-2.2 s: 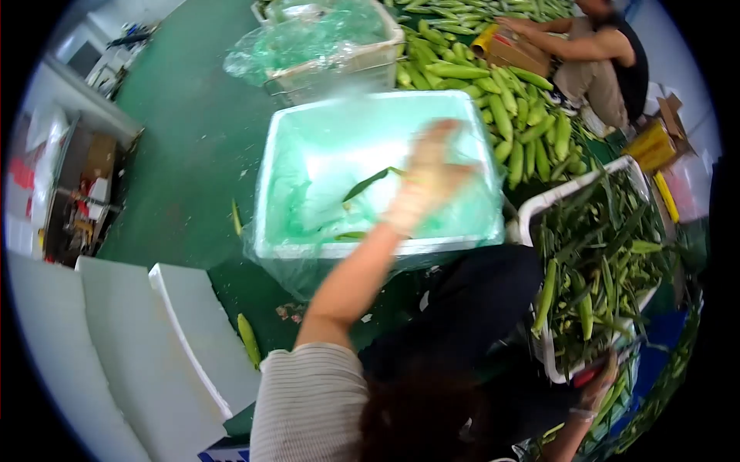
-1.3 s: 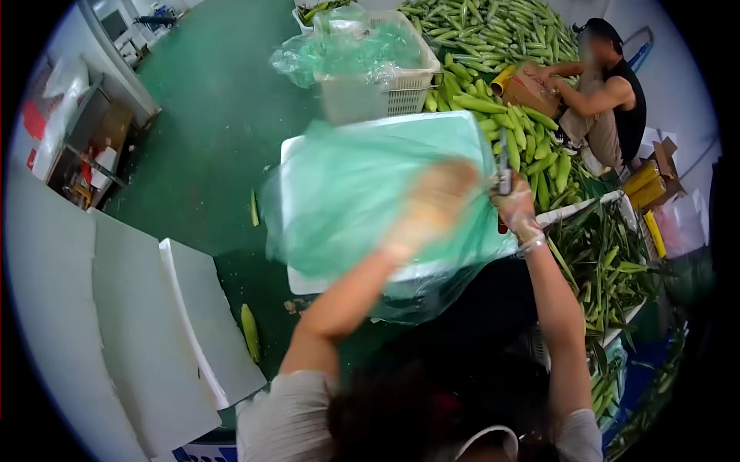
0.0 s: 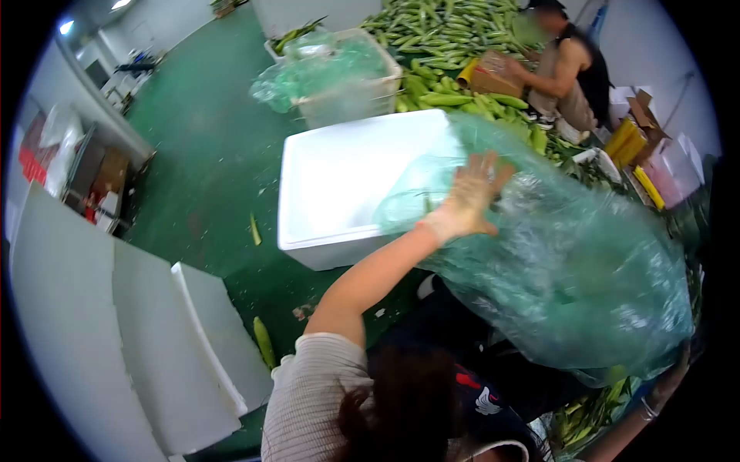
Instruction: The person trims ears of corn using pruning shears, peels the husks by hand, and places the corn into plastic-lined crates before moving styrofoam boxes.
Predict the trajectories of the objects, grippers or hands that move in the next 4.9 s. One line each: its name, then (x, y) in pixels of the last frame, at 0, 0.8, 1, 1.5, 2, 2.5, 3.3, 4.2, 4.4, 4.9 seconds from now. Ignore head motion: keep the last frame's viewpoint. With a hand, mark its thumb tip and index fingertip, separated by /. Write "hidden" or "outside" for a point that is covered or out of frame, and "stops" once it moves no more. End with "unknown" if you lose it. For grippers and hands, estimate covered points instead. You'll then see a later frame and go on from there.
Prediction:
green plastic liner bag: (555, 260) (467, 231) (402, 233) (346, 101) (321, 55) (324, 62) stops
white styrofoam box: (364, 185) (364, 185) (364, 185) (364, 185) (364, 185) (363, 167) hidden hidden hidden hidden
red-handled pruning shears: hidden hidden (362, 165) (553, 128) hidden hidden (522, 311) (503, 297) stops
left hand: (497, 232)/(505, 165) (452, 229)/(439, 197) (372, 234)/(358, 214) (300, 27)/(310, 26) (347, 74)/(336, 68) (288, 220)/(283, 225) unknown
right hand: (681, 357)/(683, 342) (452, 232)/(451, 210) (366, 217)/(363, 199) (543, 129)/(541, 122) (567, 194)/(570, 191) (559, 247)/(560, 242) (512, 318)/(512, 293) (503, 317)/(502, 304) stops

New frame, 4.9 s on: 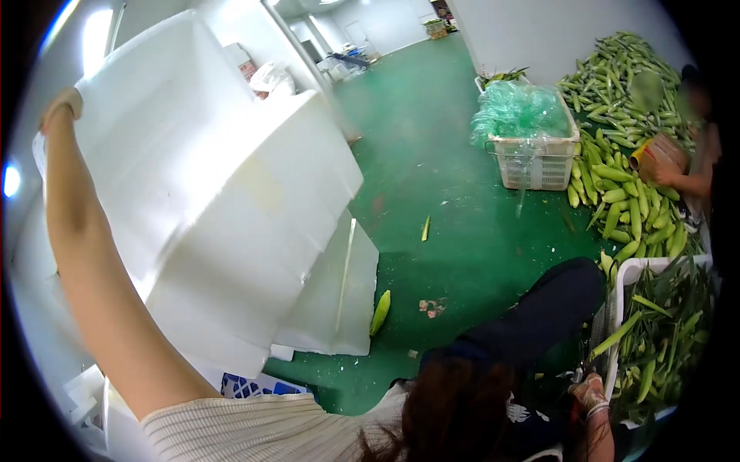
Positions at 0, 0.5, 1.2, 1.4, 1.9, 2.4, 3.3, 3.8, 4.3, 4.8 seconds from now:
white styrofoam box: (150, 127) (152, 143) (152, 143) (152, 143) (152, 143) (152, 143) hidden hidden hidden hidden
white styrofoam box: (254, 237) (236, 219) (234, 224) (238, 215) (246, 209) (234, 211) (272, 198) hidden hidden hidden
red-handled pruning shears: (580, 375) (581, 374) (588, 384) (639, 372) hidden hidden hidden hidden hidden hidden
left hand: (75, 93)/(61, 99) (236, 169)/(211, 144) (236, 150)/(220, 148) (236, 137)/(226, 139) (244, 134)/(225, 135) (216, 159)/(203, 148) unknown
right hand: (568, 388)/(577, 384) (568, 396)/(581, 382) (575, 391)/(595, 372) (632, 359)/(648, 339) unknown

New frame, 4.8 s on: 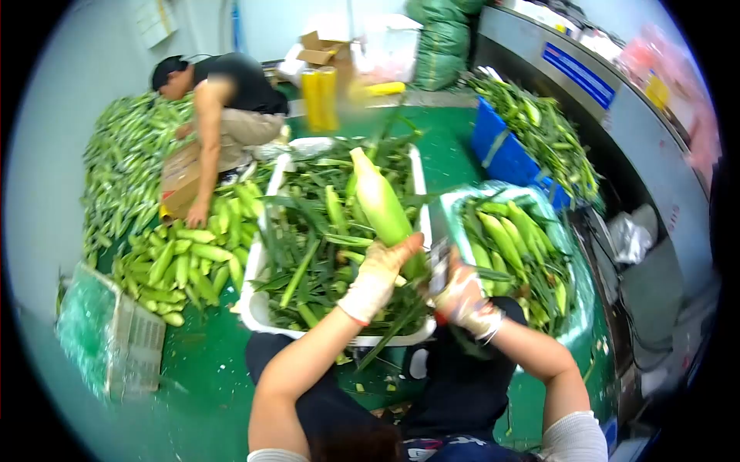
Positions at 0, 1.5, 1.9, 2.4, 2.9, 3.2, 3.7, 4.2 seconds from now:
red-handled pruning shears: (439, 271) (365, 269) (373, 249) (383, 238) (503, 244) (508, 229) (362, 256) (370, 249)
green ear of corn: (384, 208) (318, 222) (311, 235) (284, 245) hidden hidden hidden hidden
green ear of corn: hidden hidden hidden hidden (496, 229) (472, 209) (291, 224) (273, 255)
left hand: (406, 245)/(407, 242) (330, 245)/(313, 232) (318, 256)/(304, 232) (277, 210)/(284, 214) (212, 177)/(218, 178) (332, 203)/(334, 203) (291, 260)/(279, 236) (272, 264)/(282, 242)
right hand: (426, 282)/(447, 257) (351, 290)/(358, 256) (360, 268)/(366, 266) (368, 249)/(377, 263) (508, 257)/(517, 248) (487, 235)/(497, 234) (353, 281)/(366, 239) (347, 269)/(361, 256)

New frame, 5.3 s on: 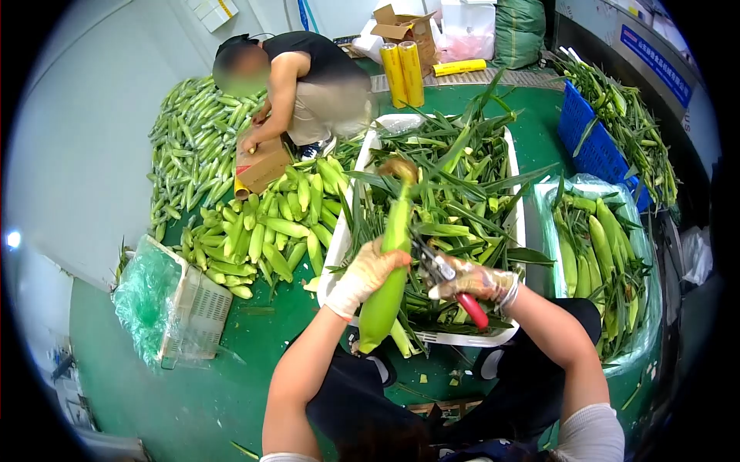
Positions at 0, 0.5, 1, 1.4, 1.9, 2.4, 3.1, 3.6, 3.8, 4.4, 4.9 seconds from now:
red-handled pruning shears: (442, 271) (473, 244) (608, 253) (602, 218) (510, 226) (452, 245) (457, 257) (451, 251) (432, 285) (446, 251) (452, 259)
green ear of corn: (387, 283) (329, 246) hidden hidden hidden hidden hidden hidden hidden hidden hidden
green ear of corn: hidden hidden (597, 239) (570, 188) (408, 198) (403, 227) (405, 229) (403, 222) (389, 248) (397, 224) (380, 260)
green ear of corn: hidden hidden hidden (578, 237) (451, 252) stops
left hand: (405, 257)/(403, 251) (321, 209)/(329, 208) (278, 164)/(278, 162) (437, 182)/(438, 180) (424, 204)/(411, 190) (387, 258)/(375, 224) (384, 251)/(384, 221) (381, 217)/(369, 200) (362, 207)/(377, 217) (407, 238)/(387, 227) (395, 242)/(400, 243)
right hand: (433, 298)/(427, 277) (465, 259)/(473, 268) (605, 266)/(616, 261) (583, 223)/(590, 220) (490, 237)/(500, 226) (437, 272)/(451, 234) (454, 278)/(463, 254) (432, 269)/(449, 245) (426, 290)/(438, 262) (437, 272)/(440, 235) (443, 284)/(441, 274)

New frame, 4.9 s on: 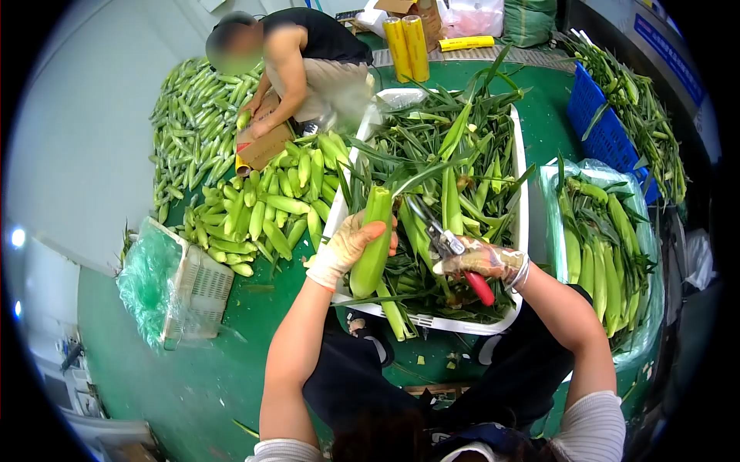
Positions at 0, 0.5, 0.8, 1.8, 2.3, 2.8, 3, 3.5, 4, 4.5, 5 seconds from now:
red-handled pruning shears: (449, 244) (459, 204) (420, 249) (441, 266) (432, 247) (441, 235) (459, 227) (432, 255) (457, 217) (589, 200) (601, 271)
green ear of corn: (372, 243) (315, 201) hidden hidden hidden hidden hidden hidden hidden hidden hidden
green ear of corn: (414, 234) (414, 234) (411, 217) (349, 186) (342, 194) (374, 214) (328, 225) (376, 213) (382, 217) (275, 160) hidden
left hand: (387, 224)/(394, 224) (285, 170)/(304, 175) (249, 154)/(259, 149) (291, 171)/(309, 170) (296, 170)/(312, 168) (337, 184)/(330, 179) (286, 183)/(296, 192) (396, 209)/(380, 193) (393, 233)/(385, 208) (258, 166)/(261, 166) (279, 129)/(288, 126)
right hand: (437, 270)/(436, 259) (437, 217)/(450, 213) (429, 262)/(442, 244) (418, 284)/(455, 240) (421, 263)/(432, 261) (426, 254)/(446, 225) (445, 247)/(460, 214) (416, 282)/(436, 237) (440, 239)/(447, 240) (565, 210)/(576, 206) (598, 285)/(609, 277)

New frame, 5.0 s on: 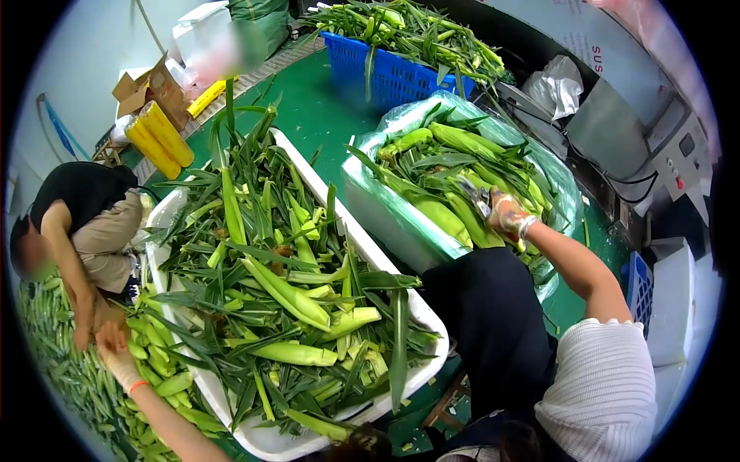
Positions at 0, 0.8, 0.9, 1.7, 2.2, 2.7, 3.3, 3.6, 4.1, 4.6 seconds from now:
red-handled pruning shears: (482, 202) (500, 210) (388, 317) (295, 405) (315, 379) (310, 369) (315, 424) (277, 345) (265, 327) (271, 287)
green ear of corn: (472, 219) (424, 253) (308, 374) (189, 421) (220, 428) (257, 431) outside (277, 434) (263, 436) outside
peeled corn husk leaf: hidden hidden hidden hidden hidden hidden hidden hidden (256, 390) (233, 378)
left hand: (102, 338)/(105, 327) (389, 366)/(332, 314) (368, 394)/(303, 343) (150, 441)/(160, 421) (193, 415)/(201, 391) (259, 425)/(250, 391) outside (231, 420)/(263, 397) (218, 437)/(226, 404) unknown
right hand: (490, 216)/(494, 199) (463, 249)/(406, 181) (345, 349)/(276, 304) (290, 437)/(283, 400) (331, 414)/(311, 358) (322, 401)/(332, 381) (348, 454)/(337, 435) (270, 380)/(272, 367) (257, 367)/(253, 349) (253, 307)/(258, 320)

